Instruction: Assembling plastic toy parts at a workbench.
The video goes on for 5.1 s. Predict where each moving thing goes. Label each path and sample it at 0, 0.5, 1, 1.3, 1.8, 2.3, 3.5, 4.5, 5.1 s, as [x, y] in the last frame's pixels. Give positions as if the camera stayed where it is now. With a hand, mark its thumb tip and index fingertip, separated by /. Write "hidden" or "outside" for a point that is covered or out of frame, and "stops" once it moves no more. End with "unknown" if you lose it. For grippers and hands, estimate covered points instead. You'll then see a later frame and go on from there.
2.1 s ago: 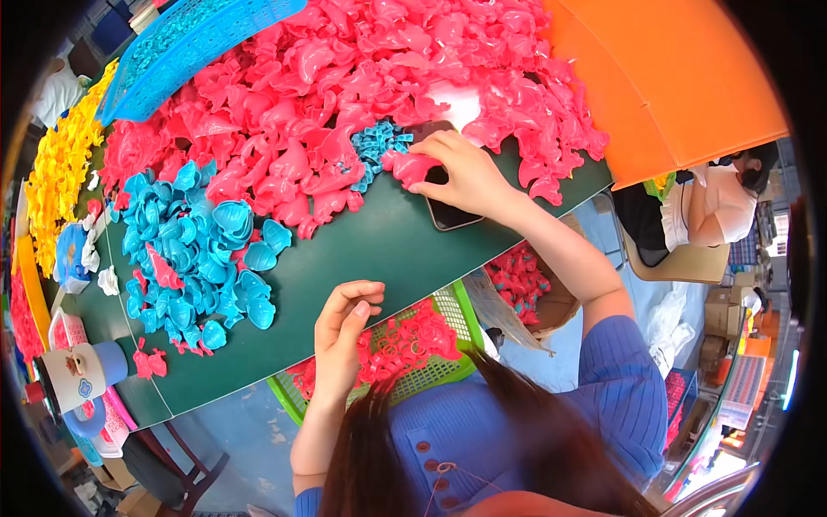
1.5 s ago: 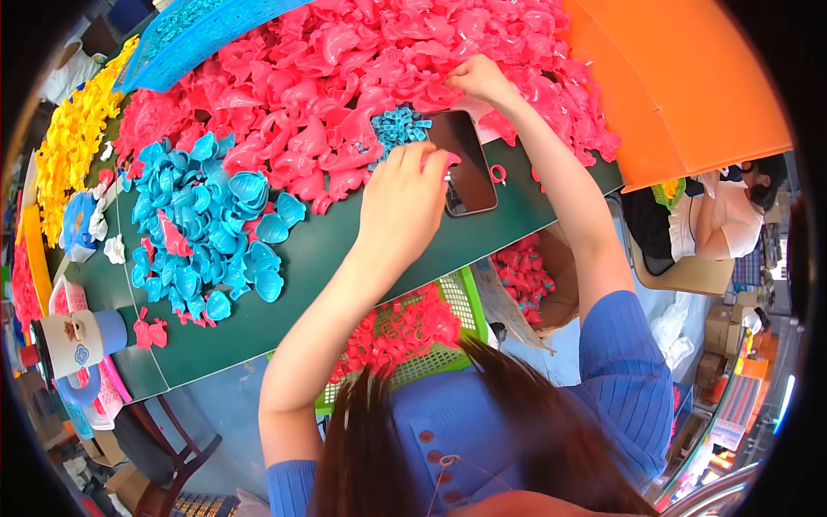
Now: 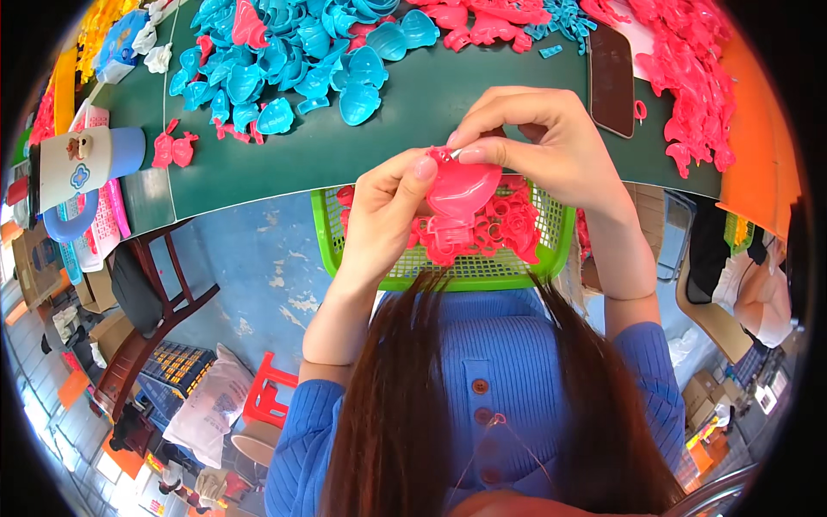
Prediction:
pink plastic toy body half: [459, 194] [457, 189] [439, 173] [455, 188] [409, 162] [404, 161] [455, 172] [440, 168] [312, 167]
small metal spring: [455, 154] [465, 152] [475, 150] [491, 163] [442, 122] [435, 125] [464, 123] [457, 119] [326, 122]
small blue toothed insert: [550, 52] [550, 52] [550, 52] [550, 52] [551, 51] [552, 50] [493, 146] [466, 146] [336, 152]
left hand: [422, 156]/[453, 158] [438, 156]/[448, 151] [462, 201]/[431, 123] [467, 222]/[455, 146] [410, 174]/[391, 128] [410, 175]/[394, 129] [487, 197]/[429, 135] [476, 189]/[420, 137] [311, 179]/[293, 138]
right hand: [472, 158]/[463, 148] [466, 152]/[461, 152] [482, 158]/[480, 150] [494, 164]/[501, 162] [517, 37]/[513, 23] [567, 35]/[569, 24] [507, 165]/[506, 149] [489, 183]/[477, 153] [391, 119]/[386, 96]

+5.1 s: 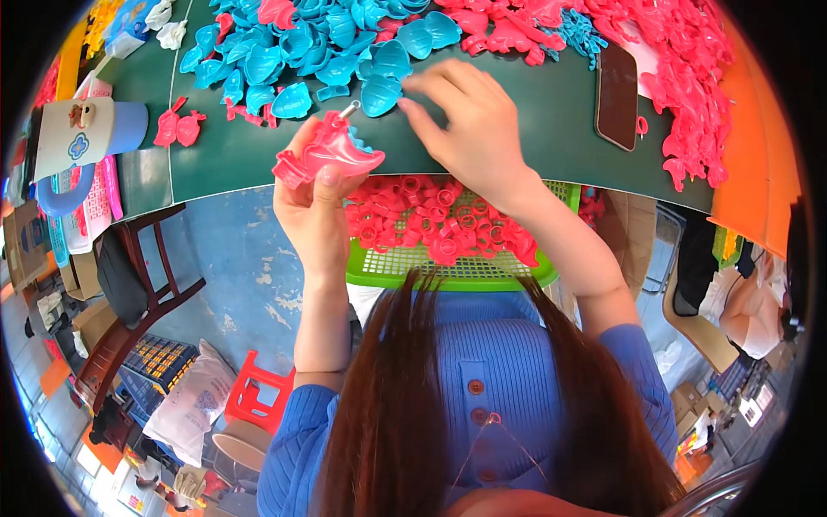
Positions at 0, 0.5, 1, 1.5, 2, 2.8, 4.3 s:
pink plastic toy body half: [329, 154] [365, 155] [441, 169] [444, 174] [435, 171] [435, 173] [331, 142]
small metal spring: [349, 110] [405, 127] [489, 176] hidden hidden hidden [373, 168]
small blue toothed insert: [358, 141] [393, 162] [462, 195] [466, 198] [456, 190] [456, 185] [329, 168]
blue ribbed belly shell: [380, 94] [435, 82] [475, 129] [446, 144] [430, 140] [435, 142] [357, 131]
left hand: [331, 165]/[310, 124] [361, 167]/[352, 128] [419, 159]/[439, 139] [426, 158]/[445, 150] [416, 158]/[435, 147] [413, 155]/[429, 166] [343, 168]/[314, 119]
right hand: [411, 115]/[409, 92] [454, 75]/[441, 63] [486, 110]/[478, 87] [464, 140]/[460, 131] [455, 145]/[445, 131] [465, 148]/[452, 132] [382, 120]/[378, 97]

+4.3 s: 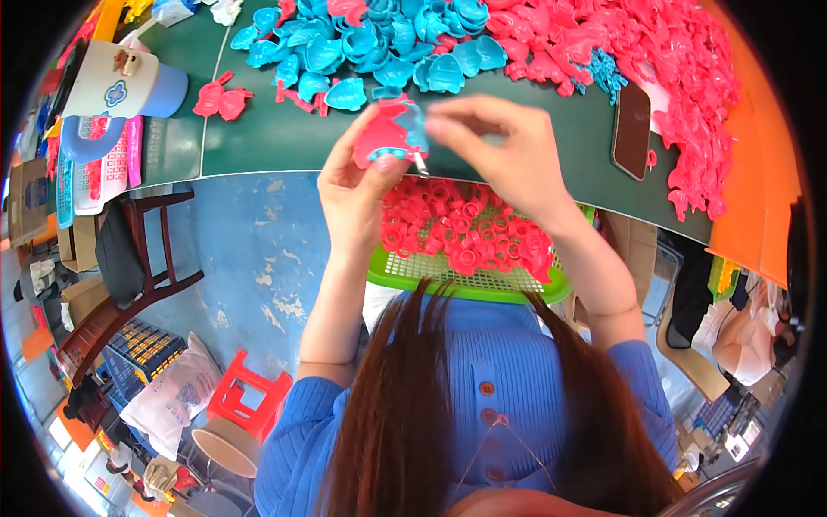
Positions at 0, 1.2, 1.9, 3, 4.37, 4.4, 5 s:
pink plastic toy body half: [384, 134] [485, 142] [499, 166] [491, 172] [506, 171] [506, 171] [516, 193]
small metal spring: [420, 164] [492, 186] [509, 203] [500, 206] [486, 128] [485, 127] [473, 152]
small blue toothed insert: [388, 154] [474, 155] [501, 172] [493, 174] hidden hidden hidden
blue ribbed belly shell: [413, 127] [515, 158] hidden hidden [509, 165] [507, 164] [507, 175]
pink plastic toy body half: hidden [545, 143] [529, 168] [515, 172] [524, 148] [523, 148] [523, 161]
left hand: [395, 159]/[368, 111] [475, 147]/[477, 120] [495, 171]/[508, 161] [488, 170]/[500, 164] [494, 162]/[500, 155] [490, 157]/[495, 150] [505, 187]/[478, 135]
right hand: [439, 119]/[436, 99] [545, 162]/[555, 125] [529, 203]/[528, 147] [516, 207]/[511, 154] [518, 203]/[522, 132] [519, 204]/[523, 132] [515, 214]/[527, 147]

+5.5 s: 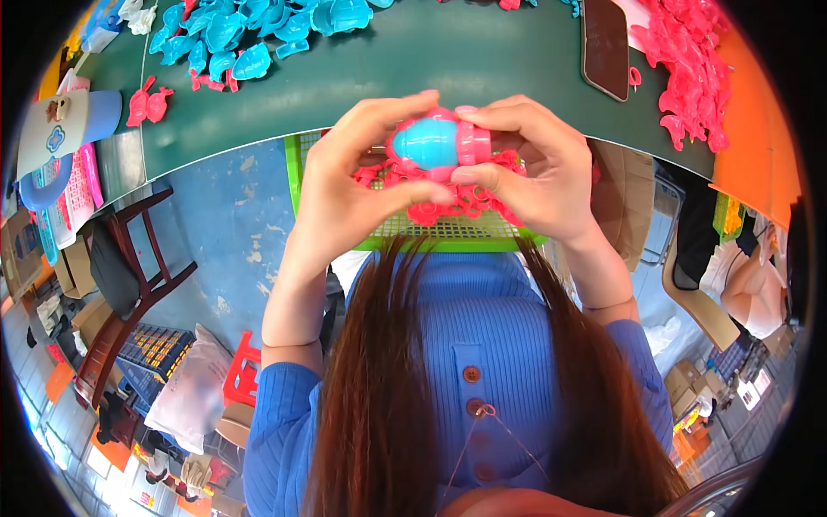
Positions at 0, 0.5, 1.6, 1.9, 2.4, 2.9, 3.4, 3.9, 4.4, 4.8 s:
pink plastic toy body half: [439, 168] [401, 159] [422, 180] [430, 183] [424, 176] [431, 189] [600, 189] hidden hidden hidden
blue ribbed belly shell: [425, 142] [378, 142] [400, 161] [418, 162] [410, 156] [420, 166] [620, 177] hidden hidden hidden
pink plastic toy body half: [446, 120] [405, 123] [433, 148] [443, 147] [432, 138] [440, 147] [604, 169] hidden hidden hidden
pink plastic ring cap: hidden hidden hidden [469, 132] [462, 150] [460, 161] hidden hidden hidden hidden
left hand: [442, 183]/[430, 106] [406, 177]/[381, 104] [430, 200]/[413, 126] [446, 202]/[431, 129] [442, 196]/[418, 122] [452, 210]/[435, 133] [531, 236]/[530, 118] [516, 175]/[532, 139] [490, 158]/[503, 127] [481, 132]/[491, 106]
right hand: [462, 174]/[462, 115] [451, 177]/[452, 171] [461, 171]/[455, 167] [481, 143]/[463, 107] [477, 169]/[460, 121] [469, 195]/[457, 143] [633, 183]/[627, 178] [660, 161]/[653, 166] [686, 72]/[689, 65] [731, 72]/[731, 68]

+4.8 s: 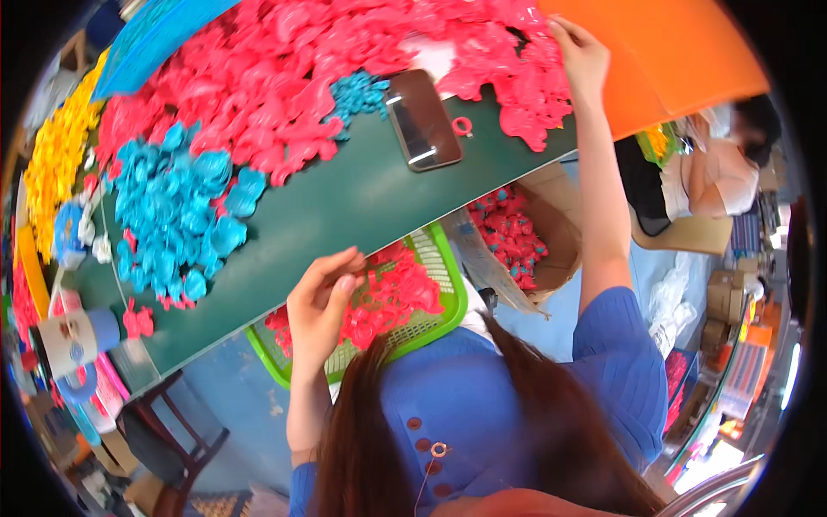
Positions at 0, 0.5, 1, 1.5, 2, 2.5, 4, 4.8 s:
pink toy body half with spring: hidden [313, 274] [295, 281] [305, 287] [300, 292] [292, 291] [280, 287] [279, 286]
small blue toothed insert: hidden hidden [374, 133] [313, 252] [305, 262] [294, 269] [301, 289] [301, 287]
blue ribbed belly shell: [229, 234] [229, 234] [229, 234] [229, 234] [229, 234] [229, 234] [259, 271] [258, 269]
left hand: [349, 275]/[352, 248] [287, 281]/[308, 243] [292, 293]/[275, 256] [329, 297]/[275, 265] [332, 300]/[271, 273] [320, 297]/[266, 276] [265, 296]/[269, 271] [265, 294]/[268, 271]
right hand: [551, 30]/[551, 23] [357, 199]/[349, 185] [382, 137]/[385, 133] [327, 259]/[312, 245] [323, 265]/[306, 258] [328, 271]/[299, 271] [281, 257]/[271, 249] [281, 255]/[272, 251]

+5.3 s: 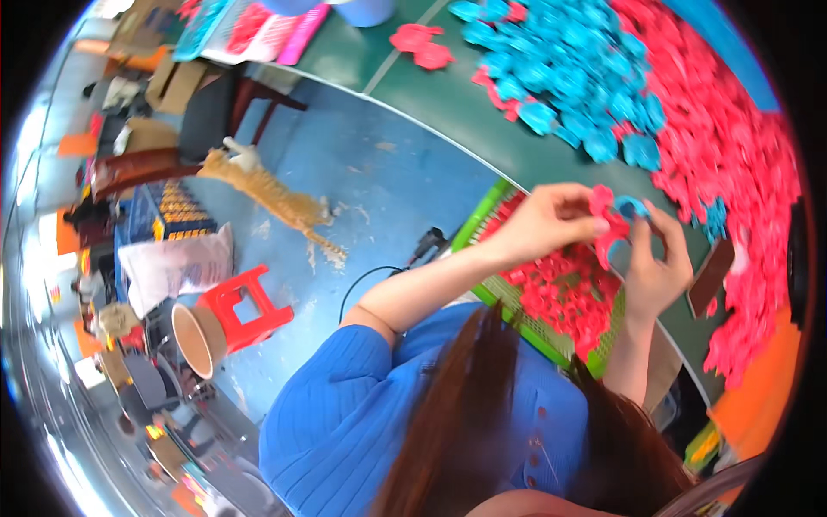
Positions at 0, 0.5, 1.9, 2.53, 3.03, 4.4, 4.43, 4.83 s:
pink toy body half with spring: [607, 226] [406, 139] [594, 218] [610, 244] [590, 239] stops
small blue toothed insert: [615, 252] [425, 151] [598, 246] [613, 269] [593, 265] [589, 260] [589, 260] [596, 258]
blue ribbed belly shell: [629, 208] [600, 215] [649, 211] [665, 236] [639, 227] [614, 216] [613, 216] [607, 212]
left hand: [601, 226]/[606, 208] [396, 142]/[411, 122] [587, 218]/[601, 202] [602, 235]/[610, 217] [583, 216]/[592, 210] [576, 214]/[578, 210] stops
right hand: [641, 216]/[645, 207] [612, 214]/[615, 207] [659, 214]/[660, 201] [673, 234]/[678, 222] [646, 234]/[656, 224] [620, 229]/[628, 230] stops

